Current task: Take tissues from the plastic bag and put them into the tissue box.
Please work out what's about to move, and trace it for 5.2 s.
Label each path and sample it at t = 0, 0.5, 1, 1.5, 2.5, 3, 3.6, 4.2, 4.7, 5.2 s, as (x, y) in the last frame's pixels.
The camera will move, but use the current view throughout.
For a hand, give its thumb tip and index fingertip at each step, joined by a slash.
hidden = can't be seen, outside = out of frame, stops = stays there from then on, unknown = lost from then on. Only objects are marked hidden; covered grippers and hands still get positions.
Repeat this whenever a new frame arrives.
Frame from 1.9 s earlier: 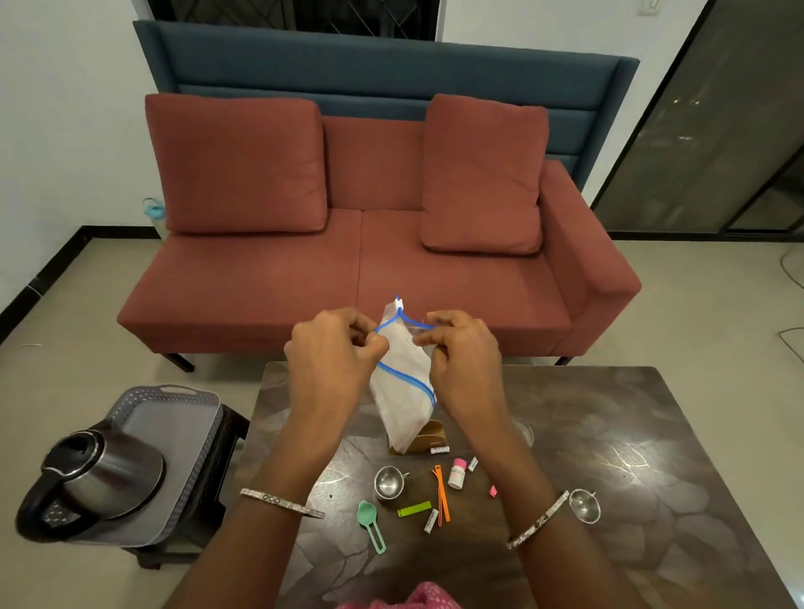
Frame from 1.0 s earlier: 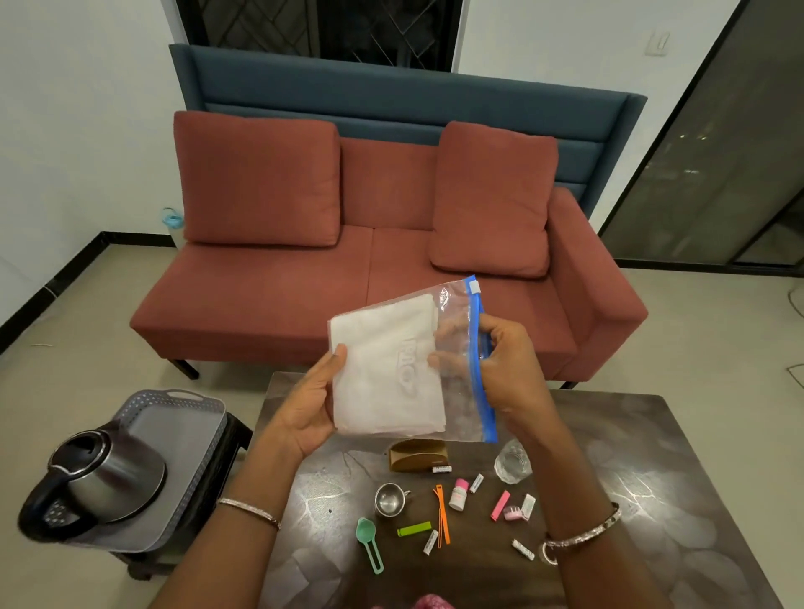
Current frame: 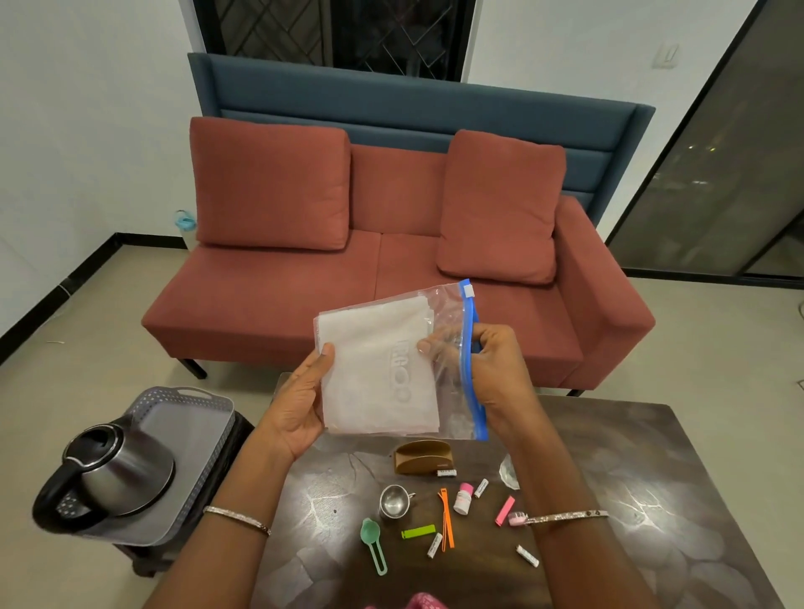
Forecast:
clear zip bag with blue seal: (400, 364) (396, 363) (401, 365) (398, 365) (389, 378) (369, 394) (332, 480) (300, 552) (308, 532) (304, 543)
bunch of white tissues: hidden hidden hidden hidden (442, 356) (499, 321) (381, 438) (365, 457) (355, 457) (379, 444)
left hand: (335, 348)/(349, 340) (335, 357)/(355, 356) (346, 364)/(371, 365) (360, 377)/(369, 374) (349, 390)/(359, 382) (331, 405)/(338, 398) (311, 483)/(314, 480) (287, 539)/(288, 540) (301, 476)/(287, 485) (348, 428)/(357, 427)
right hand: (421, 343)/(429, 348) (445, 335)/(441, 325) (461, 331)/(453, 327) (453, 325)/(446, 328) (443, 325)/(442, 326) (547, 311)/(528, 297) (370, 425)/(372, 435) (375, 455)/(371, 447) (366, 458)/(360, 448) (401, 435)/(392, 409)

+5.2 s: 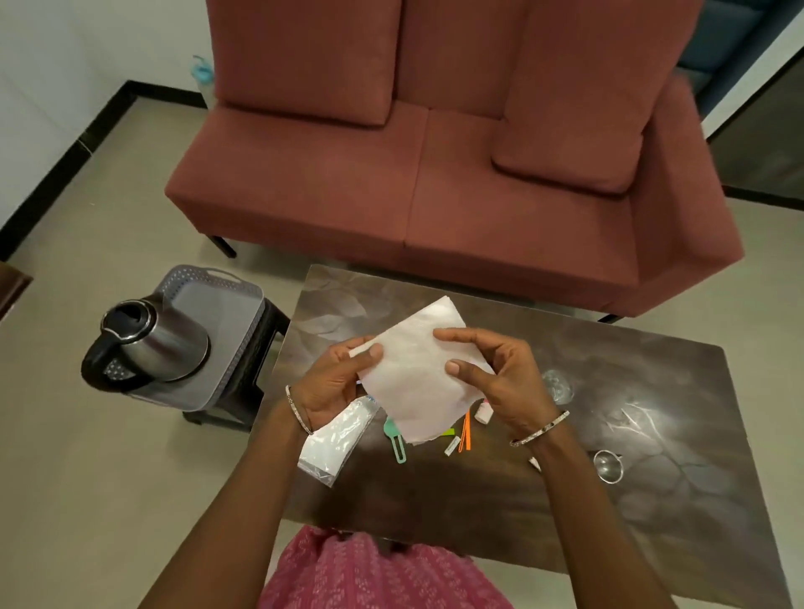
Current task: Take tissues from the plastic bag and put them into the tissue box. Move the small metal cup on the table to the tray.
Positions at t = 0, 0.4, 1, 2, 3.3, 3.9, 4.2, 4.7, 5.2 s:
bunch of white tissues: (421, 370) (461, 375) (479, 402) (466, 369) (453, 374) (461, 374) stops
left hand: (387, 349)/(395, 345) (416, 368)/(419, 365) (435, 378)/(428, 357) (432, 351)/(429, 353) (427, 361)/(428, 364) (422, 352)/(421, 369) (412, 367)/(416, 370) (423, 425)/(420, 390) (422, 429)/(418, 395)
right hand: (447, 366)/(441, 337) (490, 378)/(507, 311) (525, 404)/(534, 370) (499, 360)/(495, 367) (480, 375)/(483, 381) (496, 374)/(496, 383) (505, 396)/(502, 399) (481, 432)/(476, 433) (495, 443)/(492, 442)

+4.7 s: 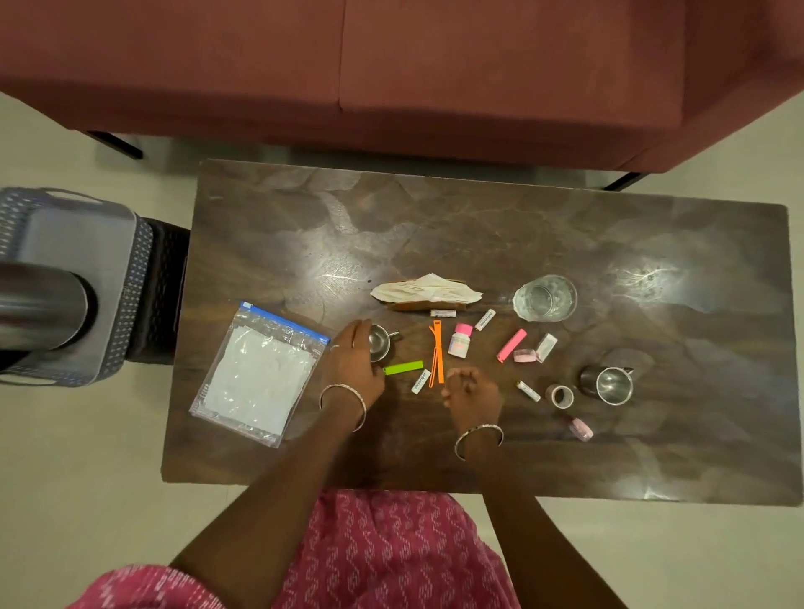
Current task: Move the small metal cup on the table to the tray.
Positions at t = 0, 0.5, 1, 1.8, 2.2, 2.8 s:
small steel cup: (377, 342) (376, 346) (376, 349) (405, 364) (373, 376) (80, 482)
small steel cup: (608, 383) (608, 383) (608, 383) (601, 379) (551, 390) (204, 465)
left hand: (375, 372)/(368, 326) (377, 373)/(369, 330) (386, 376)/(368, 333) (417, 389)/(400, 348) (392, 401)/(367, 358) (112, 511)/(68, 468)
right hand: (450, 373)/(444, 377) (470, 384)/(464, 386) (500, 382)/(498, 382) (580, 391)/(613, 373) (529, 407)/(568, 376) (191, 501)/(211, 434)

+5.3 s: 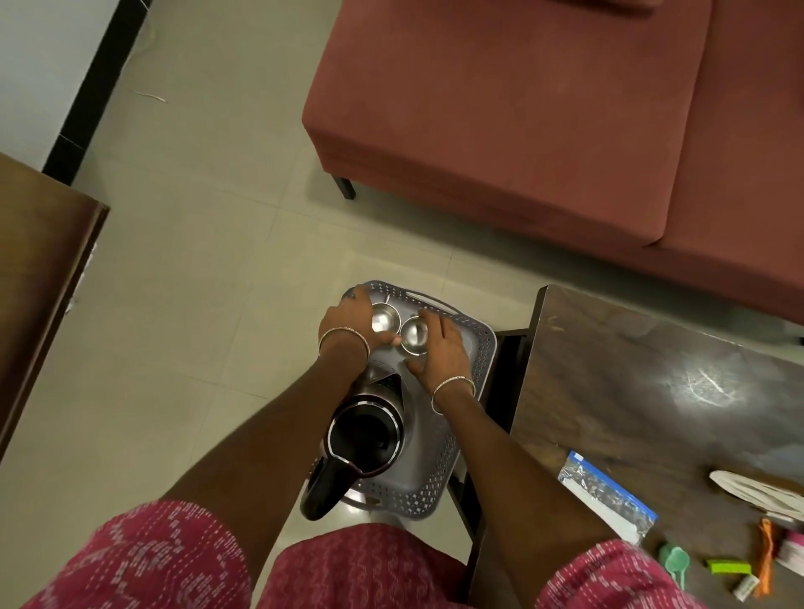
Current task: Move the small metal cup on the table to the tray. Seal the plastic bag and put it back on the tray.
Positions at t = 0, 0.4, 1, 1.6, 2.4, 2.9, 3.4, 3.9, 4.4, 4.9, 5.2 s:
clear zip bag with blue seal: (601, 505) (601, 505) (601, 505) (601, 505) (590, 540) outside outside outside hidden outside outside
left hand: (398, 340)/(361, 298) (375, 348)/(369, 344) outside (592, 545)/(592, 546) (580, 474)/(576, 480) (683, 607)/outside outside unknown
right hand: (405, 365)/(419, 317) (484, 427)/(494, 405) outside (691, 577)/(677, 560) (645, 525)/(624, 493) (712, 594)/(691, 573) outside unknown

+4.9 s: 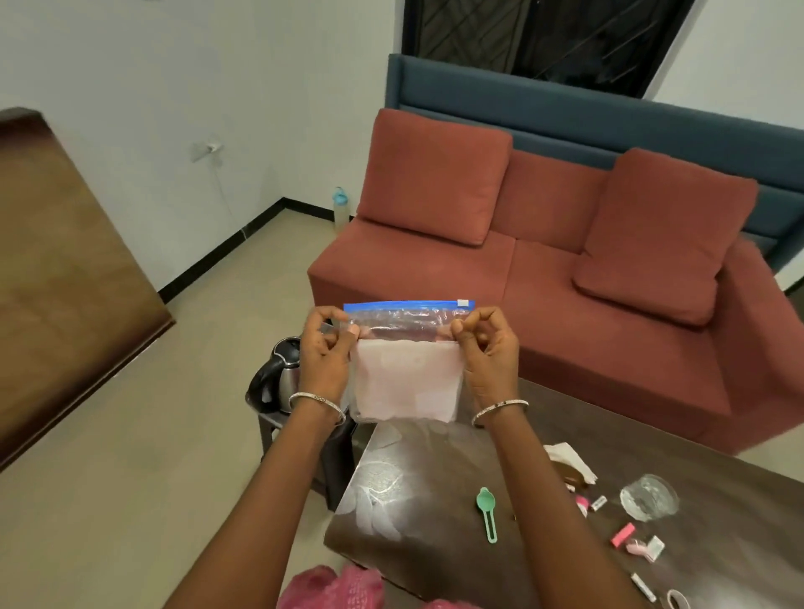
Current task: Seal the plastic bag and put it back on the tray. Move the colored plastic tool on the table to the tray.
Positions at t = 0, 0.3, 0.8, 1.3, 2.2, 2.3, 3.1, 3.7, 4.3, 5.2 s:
clear zip bag with blue seal: (406, 363) (377, 375) (366, 344) (336, 337) (327, 347) stops
left hand: (353, 330)/(345, 320) (344, 337)/(345, 323) (334, 322)/(332, 314) (314, 309)/(320, 305) (292, 319)/(303, 313) (292, 319)/(301, 312) (351, 366)/(359, 364) (489, 509)/(501, 509) (556, 522)/(563, 524) (524, 519)/(523, 514)
right hand: (455, 324)/(466, 326) (403, 362)/(408, 328) (383, 328)/(386, 319) (355, 329)/(355, 328) (340, 344)/(344, 336) (342, 345)/(346, 335) (389, 391)/(384, 391) (546, 543)/(539, 543) (629, 577)/(621, 578) (582, 504)/(583, 516)

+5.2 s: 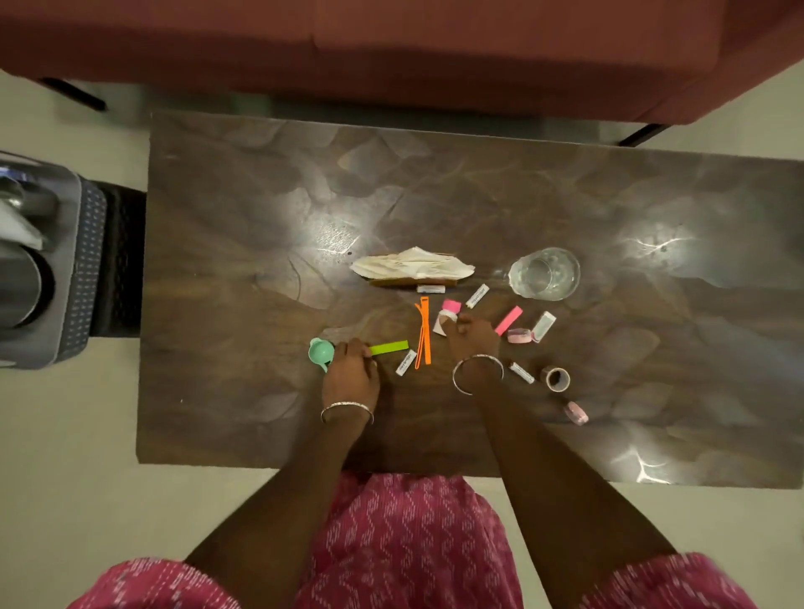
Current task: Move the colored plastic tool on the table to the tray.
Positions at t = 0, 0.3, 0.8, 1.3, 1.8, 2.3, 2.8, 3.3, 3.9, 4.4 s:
lime green plastic clip: (388, 348) (391, 347) (369, 352) (213, 413) outside outside (58, 265) (82, 236) (80, 206) hidden
small white bottle with pink cap: (447, 316) (443, 313) (460, 348) (323, 384) (67, 343) (1, 231) (52, 201) stops
left hand: (367, 364)/(367, 357) (375, 356)/(374, 339) (366, 368)/(352, 365) (219, 433)/(212, 427) outside outside (47, 278)/(50, 277) (73, 244)/(76, 243) (70, 218)/(72, 227) (211, 319)/(219, 318)
right hand: (447, 315)/(453, 323) (435, 311)/(452, 316) (443, 356)/(462, 348) (303, 407)/(315, 390) (39, 365)/(61, 343) outside (40, 204)/(54, 194) (58, 197)/(62, 177) (209, 273)/(201, 266) (330, 337)/(317, 330)

